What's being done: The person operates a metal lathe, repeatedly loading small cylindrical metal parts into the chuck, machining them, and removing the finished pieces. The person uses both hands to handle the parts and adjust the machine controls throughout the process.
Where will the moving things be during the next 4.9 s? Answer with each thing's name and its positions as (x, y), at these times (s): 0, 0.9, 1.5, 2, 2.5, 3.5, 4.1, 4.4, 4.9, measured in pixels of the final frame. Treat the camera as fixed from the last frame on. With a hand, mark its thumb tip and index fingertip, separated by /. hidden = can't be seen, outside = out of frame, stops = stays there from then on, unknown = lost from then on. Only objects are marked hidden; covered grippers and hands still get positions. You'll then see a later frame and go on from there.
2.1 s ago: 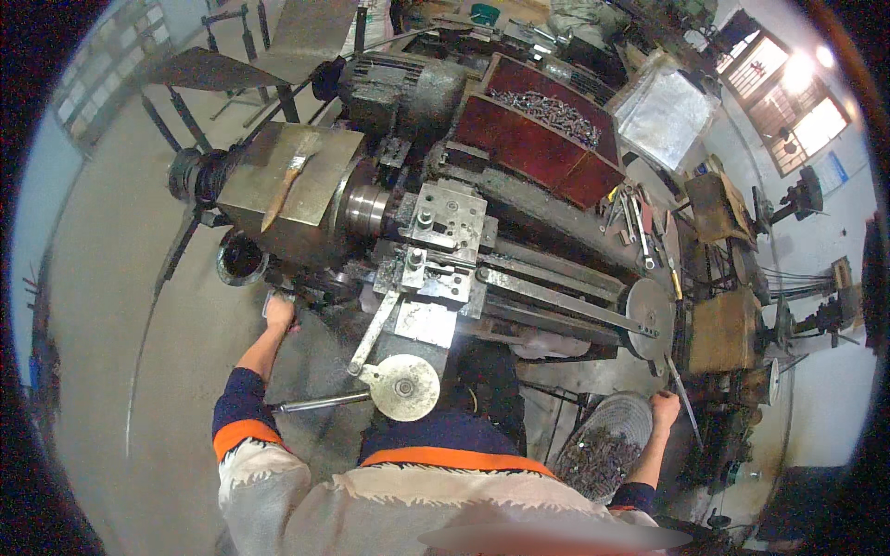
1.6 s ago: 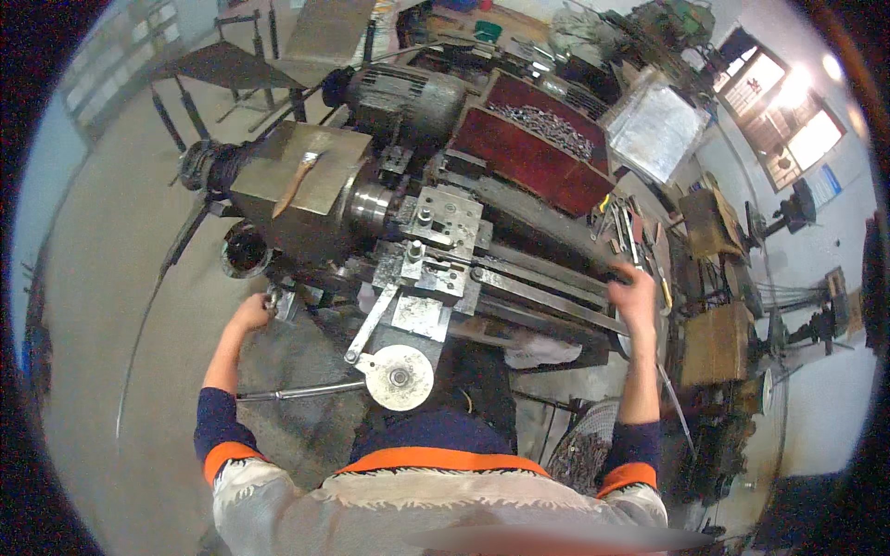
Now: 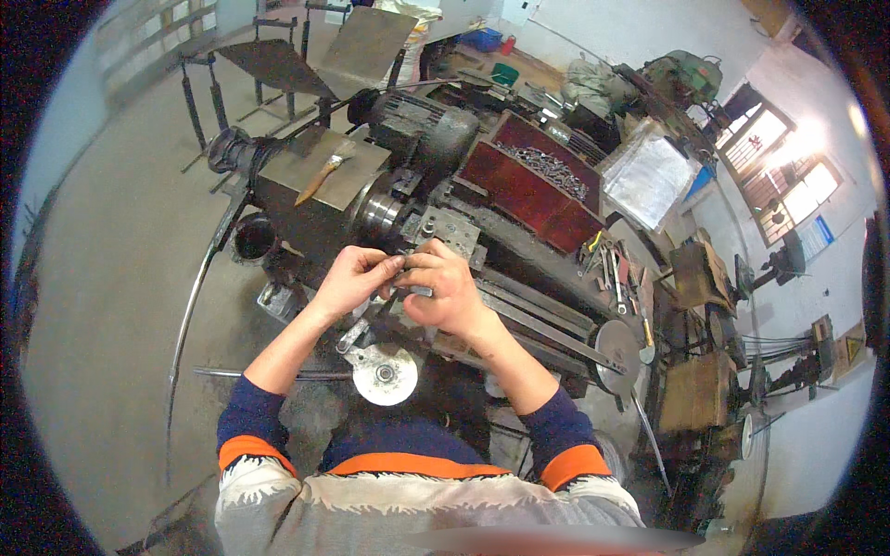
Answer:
long curved clamping lever: (195, 292) (191, 303) (152, 259) (166, 261) stops
chrome lever with bright disc: (327, 375) (327, 375) (327, 375) (327, 375) (327, 375) (316, 370) (316, 367) (322, 348) (325, 331)
lathe tool carriage: (452, 236) (452, 236) (452, 236) (452, 236) (452, 236) (431, 252) (443, 253) (444, 244) (437, 241)
small switch handle: (271, 296) (271, 296) (271, 296) (255, 287) (254, 293) (263, 291) (263, 291) (263, 291) hidden
small cylindrical metal part: (400, 264) (397, 229) (404, 231) (400, 226) (400, 226) hidden hidden hidden hidden
left hand: (399, 257)/(396, 278) (194, 338)/(180, 334) (133, 279)/(132, 276) (252, 291)/(249, 287) (249, 305)/(244, 295) (195, 317)/(194, 313) (199, 324)/(196, 320) (227, 277)/(220, 272) (253, 242)/(248, 237)
right hand: (413, 300)/(401, 279) (407, 235)/(406, 227) (412, 232)/(415, 226) (462, 234)/(453, 218) (611, 345)/(615, 334) (615, 448)/(621, 447) (626, 435)/(635, 437) (637, 422)/(644, 426) (618, 441)/(624, 445)

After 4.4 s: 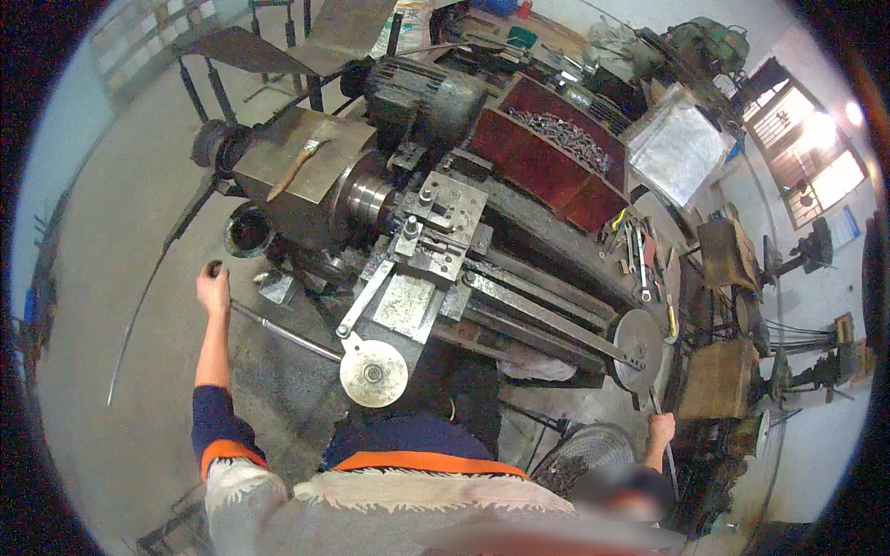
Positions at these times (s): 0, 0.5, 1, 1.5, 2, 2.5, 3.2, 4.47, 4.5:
long curved clamping lever: (160, 261) (160, 261) (160, 261) (160, 261) (160, 261) (160, 261) (168, 276) (195, 310) (195, 310)
chrome lever with bright disc: (313, 345) (315, 328) stops
lathe tool carriage: (435, 234) (434, 227) (434, 225) (451, 224) stops
small switch handle: (263, 278) hidden hidden hidden hidden (263, 285) (270, 295) stops
left hand: (225, 269)/(219, 264) (250, 230)/(245, 225) (248, 234)/(243, 227) (226, 242)/(232, 240) (275, 278)/(272, 279) (258, 293)/(254, 290) (156, 301)/(153, 317) (476, 344)/(489, 332) (475, 343)/(487, 331)
right hand: (655, 415)/(662, 420) (633, 436)/(639, 440) (659, 413)/(666, 414) (641, 425)/(663, 417) (596, 419)/(605, 413) (613, 364)/(618, 351) (395, 222)/(397, 211) (513, 388)/(481, 351) (512, 387)/(480, 350)

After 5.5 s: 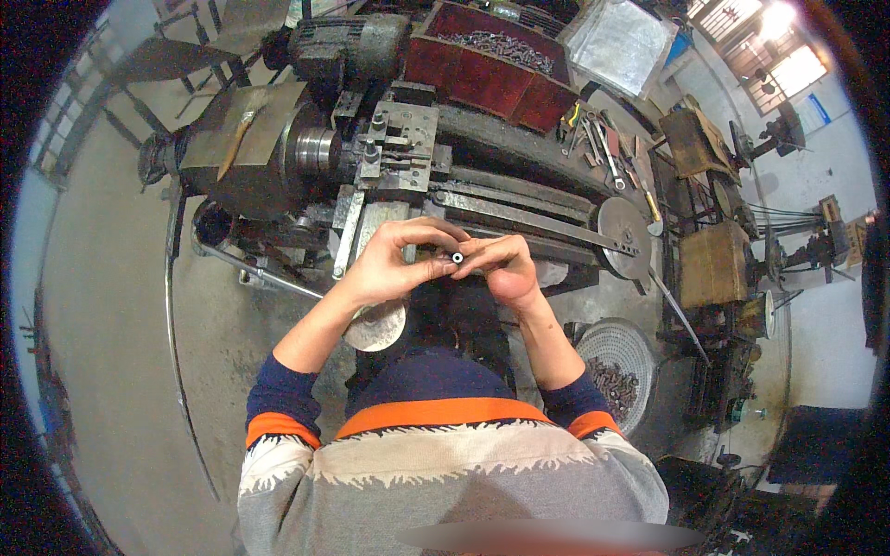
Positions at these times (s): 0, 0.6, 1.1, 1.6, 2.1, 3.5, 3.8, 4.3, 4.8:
long curved clamping lever: (170, 299) (170, 299) (170, 299) (170, 299) (170, 299) (170, 299) (170, 299) (170, 299) (170, 329)
small cylindrical metal part: (458, 257) (459, 253) (512, 165) (536, 191) hidden hidden hidden hidden hidden
small cylindrical metal part: hidden hidden hidden hidden hidden (430, 242) (403, 240) (355, 210) (349, 154)
left hand: (451, 274)/(459, 252) (452, 269)/(464, 248) (303, 260)/(307, 249) (294, 251)/(287, 239) (292, 249)/(281, 236) (419, 242)/(404, 242) (404, 243)/(396, 251) (328, 239)/(333, 230) (172, 358)/(159, 342)
right hand: (495, 289)/(462, 272) (497, 286)/(464, 270) (529, 169)/(513, 165) (541, 212)/(532, 190) (624, 363)/(623, 366) (454, 294)/(436, 249) (431, 291)/(406, 255) (391, 227)/(365, 221) (367, 166)/(358, 157)

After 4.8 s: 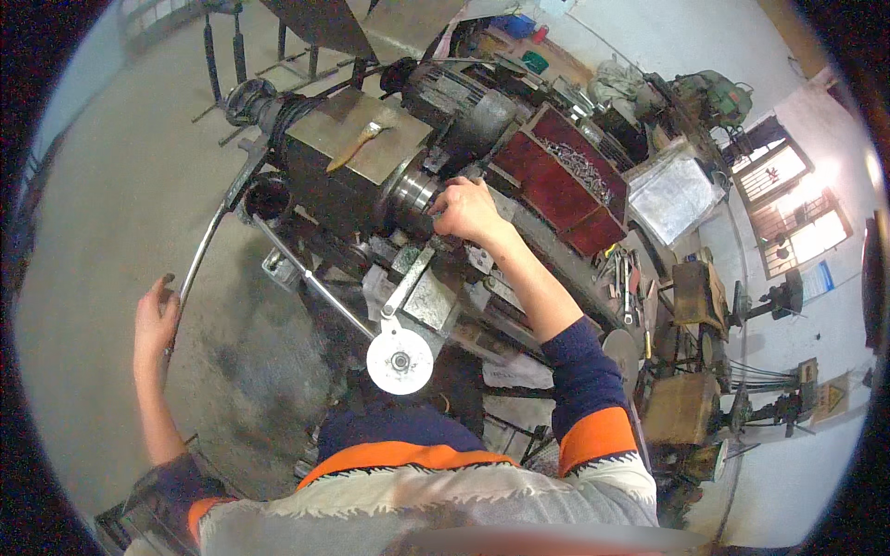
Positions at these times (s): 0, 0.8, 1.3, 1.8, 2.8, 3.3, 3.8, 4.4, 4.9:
long curved clamping lever: (192, 271) (158, 211) (177, 208) stops
chrome lever with bright disc: (341, 309) (341, 309) (341, 309) (341, 309) (340, 311) (336, 307) (327, 342) (329, 344) (322, 354)
steel lever with dark disc: (626, 386) (626, 386) (626, 386) (633, 403) (615, 411) (615, 412) (626, 408) (619, 407) (634, 404)
lathe tool carriage: (459, 257) (459, 257) (459, 257) (459, 257) (482, 229) (484, 231) (485, 247) (486, 246) (496, 250)
left hand: (175, 298)/(168, 274) (128, 238)/(130, 233) (279, 266)/(271, 258) (257, 257)/(253, 242) (267, 207)/(257, 201) (264, 208)/(258, 204) (207, 292)/(202, 287) (206, 297)/(198, 292) (195, 322)/(194, 322)
right hand: (445, 227)/(439, 214) (451, 223)/(447, 212) (554, 282)/(551, 253) (630, 405)/(640, 394) (602, 448)/(609, 453) (601, 446)/(607, 451) (622, 437)/(628, 442) (604, 445)/(610, 454) (631, 432)/(638, 434)

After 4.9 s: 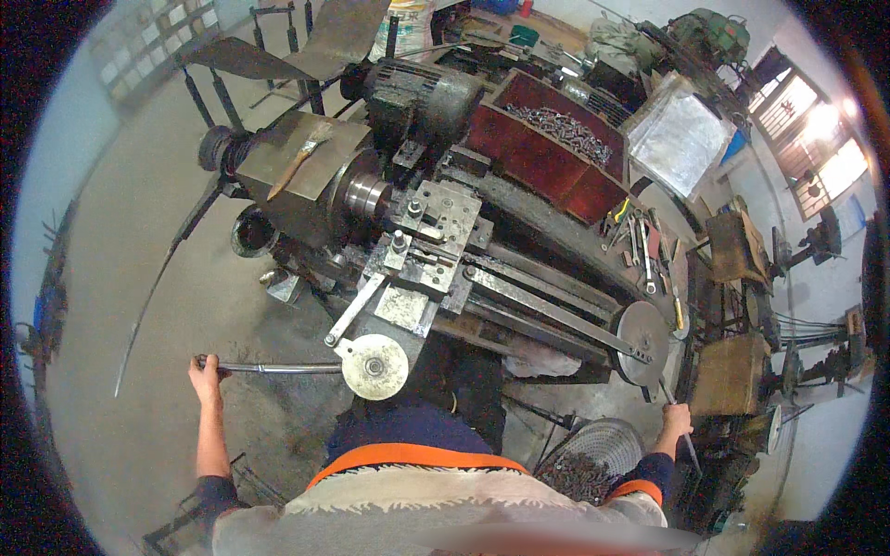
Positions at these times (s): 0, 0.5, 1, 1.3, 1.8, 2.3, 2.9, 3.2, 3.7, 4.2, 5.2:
long curved clamping lever: (164, 264) (164, 264) (164, 264) (164, 264) (168, 271) (199, 267) (180, 291) (180, 291) (191, 299) (163, 254) (166, 261)
small cylindrical metal part: (391, 204) (391, 204) (391, 204) (391, 204) (392, 204) (393, 203) (390, 235) (405, 204) (409, 202) (425, 204) (406, 206)
left hand: (210, 354)/(210, 354) (268, 288)/(259, 282) (284, 289)/(280, 279) (277, 294)/(273, 285) (161, 293)/(150, 295) (209, 299)/(196, 303) (374, 239)/(380, 249) (242, 249)/(237, 245) (201, 335)/(190, 334) (143, 289)/(142, 286) (241, 304)/(238, 293)
right hand: (670, 410)/(678, 411) (618, 425)/(633, 419) (621, 420)/(628, 414) (617, 328)/(624, 308) (394, 208)/(398, 200) (402, 215)/(394, 199) (386, 275)/(372, 252) (408, 217)/(404, 204) (401, 216)/(404, 209) (406, 212)/(411, 205) (664, 376)/(671, 366)

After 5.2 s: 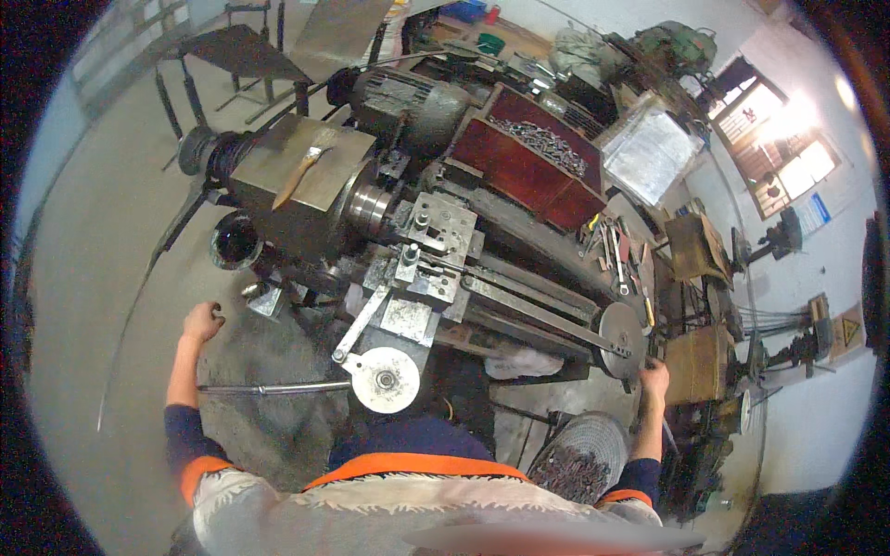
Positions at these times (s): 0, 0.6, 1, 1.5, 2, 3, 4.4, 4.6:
chrome lever with bright disc: (320, 388) (318, 381) (314, 376) (319, 373) (326, 339) (333, 339) (327, 344) (327, 344)
lathe tool carriage: (434, 254) (434, 254) (432, 252) (435, 249) (438, 231) (444, 230) (451, 242) (451, 242)
left hand: (221, 319)/(217, 307) (183, 339)/(184, 336) (187, 323)/(186, 317) (193, 322)/(187, 317) (239, 243)/(234, 237) (238, 246)/(234, 240) (175, 268)/(172, 257) (129, 298)/(119, 292)
right hand: (641, 370)/(647, 360) (628, 421)/(636, 420) (621, 424)/(628, 426) (635, 409)/(644, 412) (626, 421)/(632, 424) (632, 401)/(654, 394) (439, 234)/(437, 213) (389, 230)/(391, 217)

